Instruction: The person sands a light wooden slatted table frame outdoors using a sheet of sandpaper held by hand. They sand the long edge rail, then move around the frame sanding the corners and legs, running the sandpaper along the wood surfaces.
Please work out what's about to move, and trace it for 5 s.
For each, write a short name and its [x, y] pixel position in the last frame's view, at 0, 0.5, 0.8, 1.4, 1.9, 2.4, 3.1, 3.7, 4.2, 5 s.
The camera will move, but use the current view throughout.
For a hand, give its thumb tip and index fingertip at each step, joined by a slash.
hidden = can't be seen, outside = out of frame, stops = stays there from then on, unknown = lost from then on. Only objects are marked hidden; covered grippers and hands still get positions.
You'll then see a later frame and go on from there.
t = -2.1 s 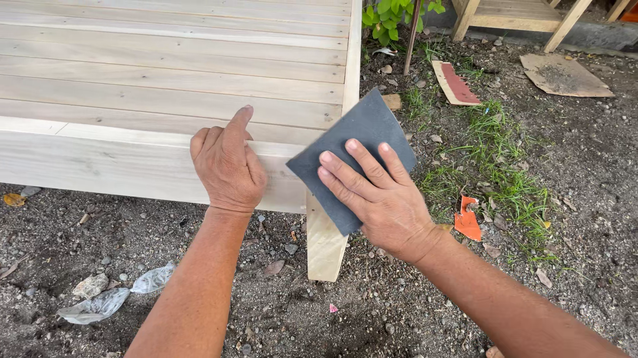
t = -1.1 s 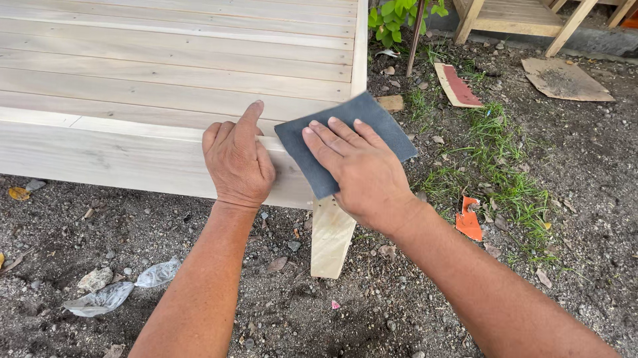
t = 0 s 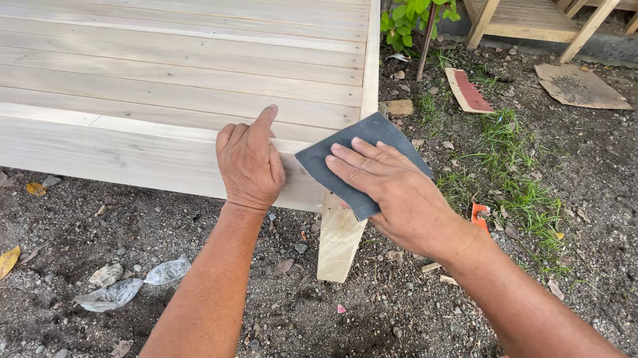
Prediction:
dark gray sandpaper sheet: [363, 159] [357, 163] [369, 126] [212, 63] [313, 140] [289, 175] [292, 159] [293, 153] [296, 191] [294, 168]
left hand: [268, 142]/[271, 106] [266, 138]/[268, 104] [282, 107]/[301, 89] [238, 101]/[217, 59] [346, 179]/[332, 138] [312, 199]/[308, 183] [318, 181]/[317, 171] [320, 174]/[318, 160] [315, 198]/[316, 187] [316, 197]/[318, 183]
right hand: [349, 204]/[327, 154] [335, 204]/[326, 158] [386, 131]/[371, 121] [403, 49]/[393, 33] [339, 125]/[337, 124] [334, 116]/[326, 118] [321, 126]/[318, 129] [321, 130]/[318, 127] [320, 131]/[320, 133] [319, 133]/[322, 133]

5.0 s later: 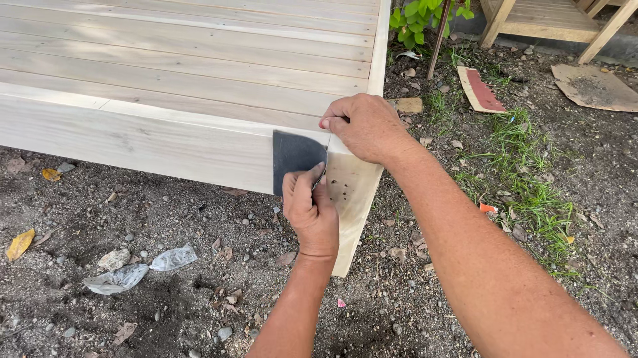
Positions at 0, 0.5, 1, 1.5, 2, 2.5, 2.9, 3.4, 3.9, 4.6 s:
dark gray sandpaper sheet: [298, 159] [299, 169] [300, 183] [301, 191] [302, 200] [302, 192] [302, 197] [302, 195] [303, 203] [315, 217]
left hand: [319, 189]/[321, 175] [318, 191]/[318, 174] [319, 198]/[320, 184] [318, 200]/[319, 188] [318, 211]/[322, 198] [319, 205]/[322, 190] [315, 214]/[323, 193] [319, 208]/[321, 194] [319, 213]/[321, 197] [327, 214]/[333, 211]

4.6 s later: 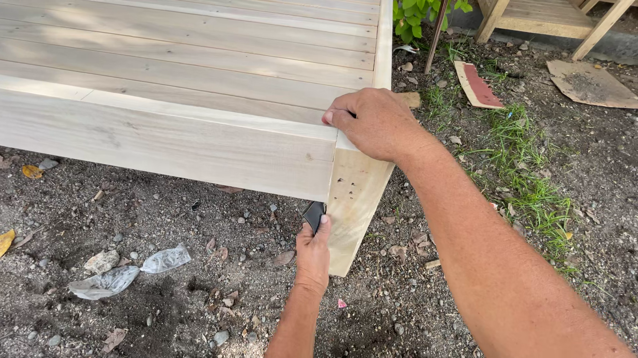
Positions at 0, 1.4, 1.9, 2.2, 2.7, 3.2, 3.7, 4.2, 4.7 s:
dark gray sandpaper sheet: [314, 215] [315, 224] [311, 234] [310, 217] [312, 218] [317, 227] [319, 229] [309, 226] [310, 234]
left hand: [327, 212]/[333, 208] [320, 219]/[324, 226] [310, 236]/[319, 240] [314, 224]/[323, 224] [315, 217]/[325, 221] [327, 201]/[339, 206] [323, 201]/[332, 201] [311, 230]/[317, 229] [316, 232]/[327, 224]
right hand: [327, 114]/[330, 119] [317, 142]/[324, 132] [335, 180]/[411, 140] [344, 190]/[392, 159] [337, 190]/[391, 163] [338, 193]/[393, 167] [339, 194]/[390, 168] [349, 188]/[392, 162] [346, 186]/[387, 159]

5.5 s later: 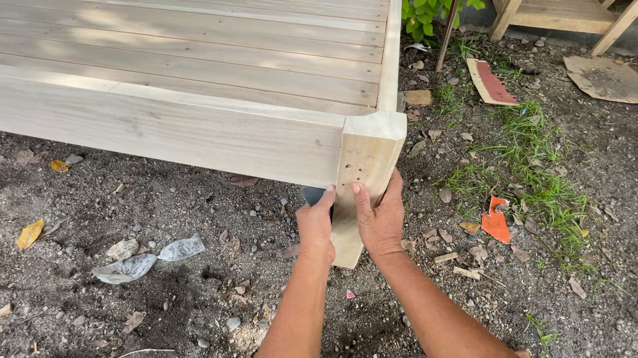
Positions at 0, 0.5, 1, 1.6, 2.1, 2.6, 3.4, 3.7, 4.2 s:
dark gray sandpaper sheet: [316, 197] [313, 209] [320, 223] [330, 220] [330, 230] [328, 234] [328, 219] [312, 165] [285, 127]
left hand: [332, 191]/[333, 194] [321, 200]/[319, 201] [327, 211]/[341, 213] [332, 194]/[344, 199] [338, 207]/[344, 215] [328, 220]/[341, 231] [340, 218]/[312, 213] [338, 172]/[302, 167] [309, 129]/[278, 117]
right hand: [354, 184]/[387, 164] [367, 204]/[386, 187] [375, 146]/[418, 114] [364, 150]/[405, 129] [380, 160]/[409, 136] [382, 158]/[404, 141] [367, 90]/[343, 121] [348, 101]/[334, 124] [332, 112]/[326, 124]

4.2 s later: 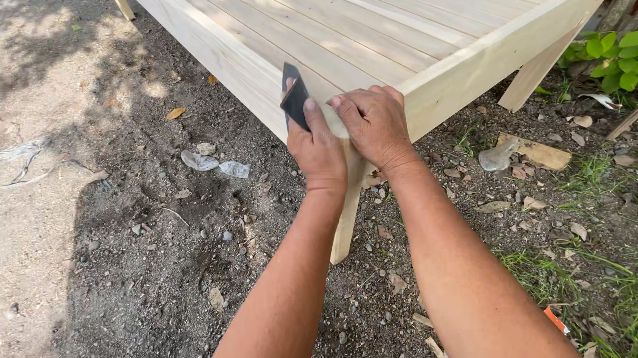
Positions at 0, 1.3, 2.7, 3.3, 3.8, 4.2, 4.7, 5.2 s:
dark gray sandpaper sheet: [295, 97] [290, 86] [312, 150] [315, 186] [314, 193] [317, 192] [314, 219] [310, 235]
left hand: [310, 106]/[299, 89] [308, 93]/[296, 77] [327, 150]/[310, 132] [322, 178]/[307, 166] [318, 177]/[319, 177] [322, 189]/[311, 177] [313, 209]/[331, 205] [306, 216]/[324, 214]
right hand: [334, 100]/[337, 112] [352, 91]/[340, 108] [363, 95]/[349, 109] [364, 95]/[351, 109] [366, 96]/[351, 109] [367, 95]/[351, 107] [363, 97]/[349, 105] [319, 151]/[392, 120]

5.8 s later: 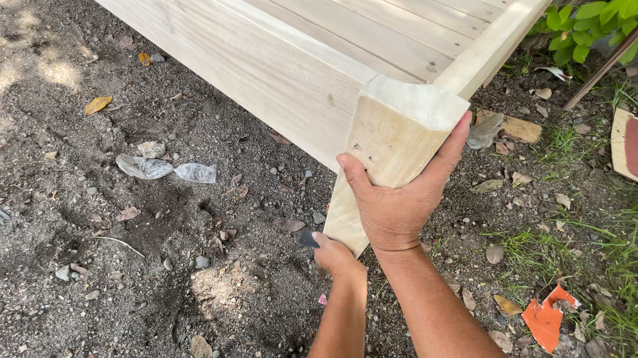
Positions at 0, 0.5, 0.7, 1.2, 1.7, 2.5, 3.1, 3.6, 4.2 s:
dark gray sandpaper sheet: [309, 239] [321, 248] [320, 250] [313, 218] [313, 216] [319, 199] [325, 206] [323, 205] [317, 227]
left hand: [309, 226]/[329, 225] [324, 231]/[337, 228] [318, 235]/[334, 227] [316, 209]/[333, 207] [318, 212]/[337, 211] [323, 195]/[338, 204] [343, 183]/[356, 198] [338, 175]/[354, 187] [335, 193]/[349, 206]
right hand: [340, 161]/[466, 125] [342, 162]/[466, 126] [342, 161]/[465, 127] [342, 164]/[464, 124] [346, 161]/[462, 128] [353, 158]/[462, 128] stops

